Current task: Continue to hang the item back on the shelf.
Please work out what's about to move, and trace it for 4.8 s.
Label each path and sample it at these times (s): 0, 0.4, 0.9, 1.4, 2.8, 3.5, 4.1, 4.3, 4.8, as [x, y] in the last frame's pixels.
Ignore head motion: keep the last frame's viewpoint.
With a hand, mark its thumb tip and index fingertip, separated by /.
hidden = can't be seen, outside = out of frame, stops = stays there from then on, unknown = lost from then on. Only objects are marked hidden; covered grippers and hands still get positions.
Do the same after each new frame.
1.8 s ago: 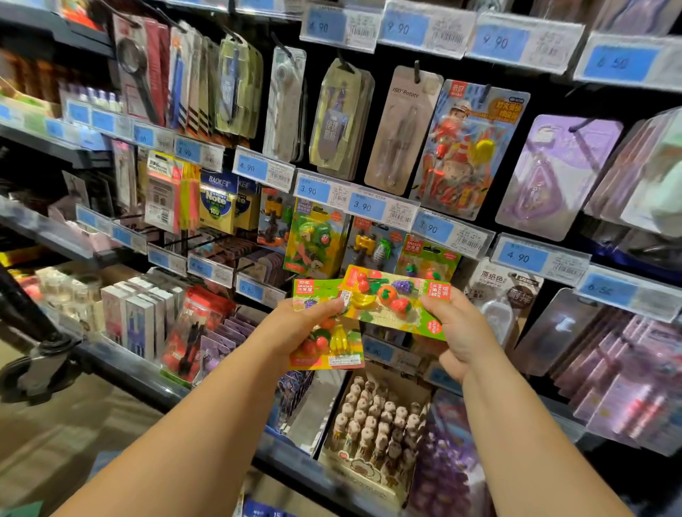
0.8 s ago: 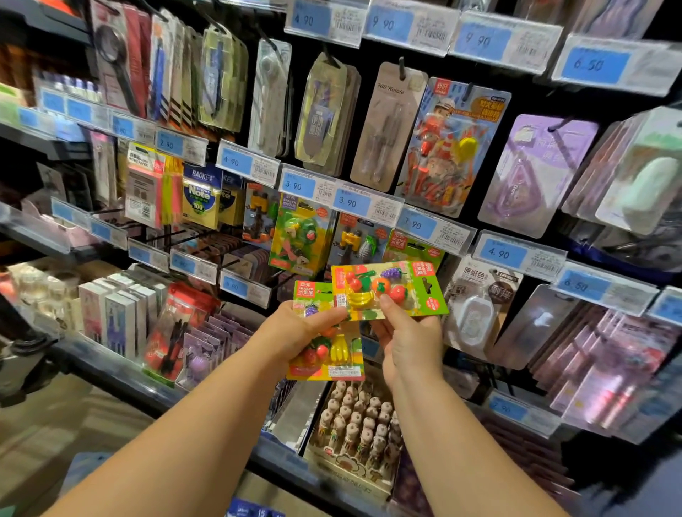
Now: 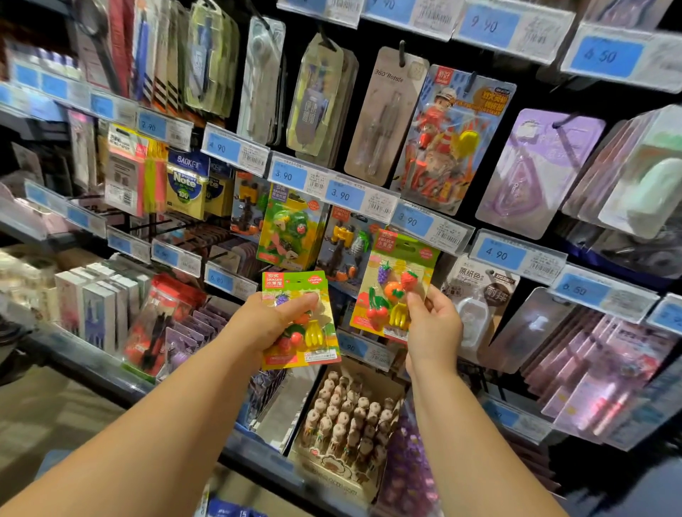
green fruit eraser pack: [299, 319] [305, 317] [311, 314] [311, 307] [402, 282] [398, 274] [418, 269] [418, 269] hidden
green fruit eraser pack: hidden hidden hidden hidden [313, 305] [324, 306] [353, 291] [378, 290] [399, 283]
left hand: [318, 296]/[310, 309] [322, 296]/[312, 309] [327, 291]/[319, 307] [336, 281]/[320, 294] [320, 279]/[318, 286] [331, 281]/[324, 285] [345, 288]/[343, 284] [356, 297]/[361, 295] [373, 287]/[371, 295]
right hand: [412, 291]/[416, 279] [417, 287]/[421, 278] [409, 285]/[430, 280] [322, 309]/[338, 301] [406, 294]/[423, 289] [399, 290]/[432, 280] [358, 302]/[359, 297] [382, 304]/[385, 297] [406, 297]/[413, 291]

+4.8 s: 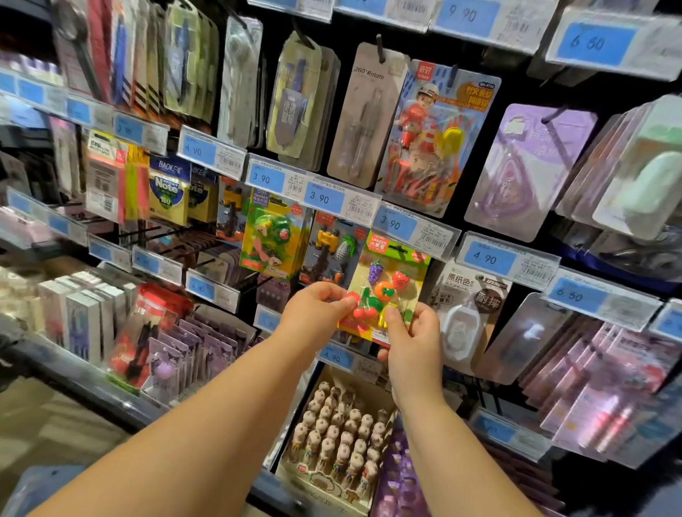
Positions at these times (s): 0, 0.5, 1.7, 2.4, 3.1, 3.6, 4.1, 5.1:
left hand: [356, 294]/[355, 303] [357, 287]/[347, 301] outside outside outside outside outside outside
right hand: [391, 305]/[399, 298] [387, 310]/[403, 304] outside outside outside outside outside outside

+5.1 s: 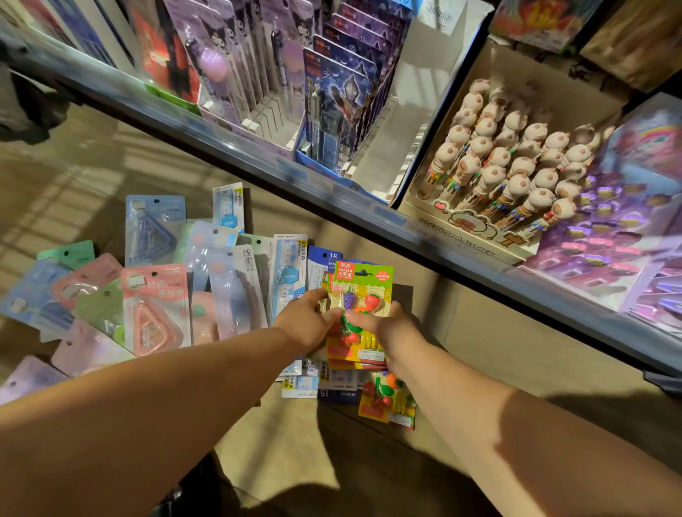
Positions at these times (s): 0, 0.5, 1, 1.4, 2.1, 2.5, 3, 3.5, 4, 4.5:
green fruit eraser pack: [389, 392] [389, 392] [389, 392] [398, 380] [485, 315] hidden hidden hidden hidden hidden
green fruit eraser pack: [359, 313] [366, 297] [355, 316] [349, 332] [363, 258] [375, 45] hidden hidden hidden hidden
green fruit eraser pack: [357, 360] [350, 345] [345, 365] [331, 377] [345, 317] [348, 182] outside hidden hidden hidden
green fruit eraser pack: [331, 309] [336, 306] hidden hidden hidden hidden hidden outside outside outside
left hand: [340, 304]/[327, 286] [358, 297]/[327, 274] [372, 338]/[339, 303] [362, 353]/[327, 316] [387, 287]/[353, 253] [456, 94]/[350, 62] unknown
right hand: [338, 314]/[362, 306] [367, 281]/[378, 274] [406, 301]/[407, 313] [380, 380]/[426, 349] [416, 309]/[447, 282] [475, 115]/[533, 85] unknown

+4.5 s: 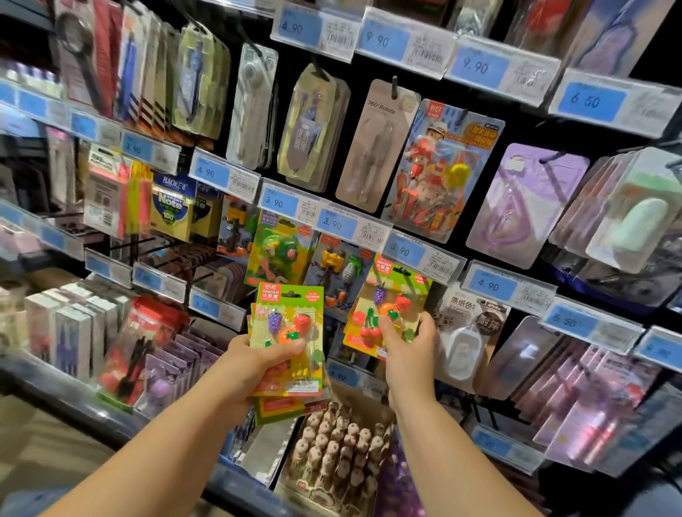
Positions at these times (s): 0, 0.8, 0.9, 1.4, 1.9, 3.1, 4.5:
green fruit eraser pack: [289, 340] [303, 350] [309, 353] [341, 348] [344, 342] [387, 312] [390, 308]
green fruit eraser pack: hidden hidden hidden [304, 399] [301, 399] [298, 381] [326, 380]
green fruit eraser pack: [288, 409] [303, 422] [306, 426] [301, 443] [297, 442] [291, 433] [300, 437]
left hand: [306, 349]/[300, 339] [326, 361]/[314, 349] [331, 367]/[322, 354] [319, 339]/[314, 360] [326, 351]/[321, 358] [311, 343]/[307, 351] [329, 344]/[330, 361]
right hand: [385, 309]/[419, 300] [340, 342]/[343, 344] [326, 347]/[340, 343] [359, 346]/[349, 348] [338, 364]/[352, 331] [385, 330]/[395, 318] [317, 369]/[332, 356]

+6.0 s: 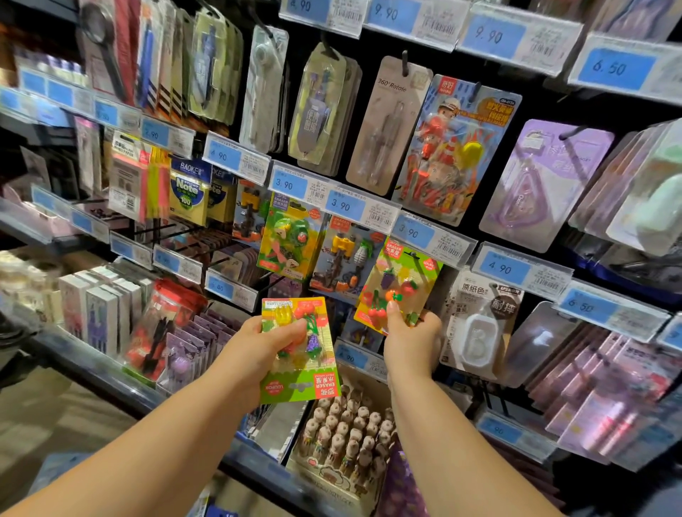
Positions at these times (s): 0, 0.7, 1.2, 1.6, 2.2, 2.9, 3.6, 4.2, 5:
green fruit eraser pack: [298, 350] [316, 345] [351, 344] [362, 318] [403, 302] [405, 290] [403, 283] hidden hidden
left hand: [310, 320]/[300, 321] [320, 313]/[315, 317] [325, 341]/[329, 333] [353, 344]/[341, 330] [381, 316]/[363, 301] [382, 302]/[369, 291] [336, 339]/[326, 333] outside outside
right hand: [399, 296]/[422, 307] [322, 362]/[331, 338] [381, 321]/[404, 314] [356, 339]/[367, 325] [404, 310]/[428, 303] [412, 301]/[419, 296] [360, 338]/[371, 332] outside outside

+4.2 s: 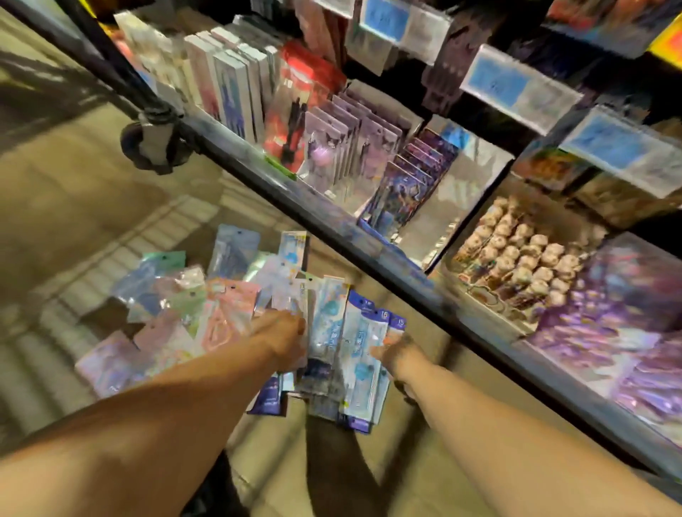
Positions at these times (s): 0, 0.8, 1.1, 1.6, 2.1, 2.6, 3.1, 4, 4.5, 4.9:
bunch of blue packaged rulers: [362, 365] [357, 358] [366, 349] [353, 351] [360, 341] [335, 345] [363, 360] [369, 367] [370, 355] [375, 329]
left hand: [301, 341]/[298, 324] [295, 355]/[309, 326] [277, 388]/[293, 346] [278, 379]/[298, 344] [290, 359]/[310, 329] [282, 370]/[303, 339] [287, 371]/[304, 340] [300, 362]/[316, 337] [310, 362]/[319, 337] [351, 308]/[348, 306]
right hand: [371, 350]/[380, 351] [344, 356]/[356, 351] [354, 341]/[358, 345] [345, 347]/[368, 340] [353, 333]/[352, 326] [325, 330]/[344, 328] [349, 342]/[359, 346] [353, 350]/[366, 351] [356, 343]/[363, 331] [361, 317]/[367, 298]

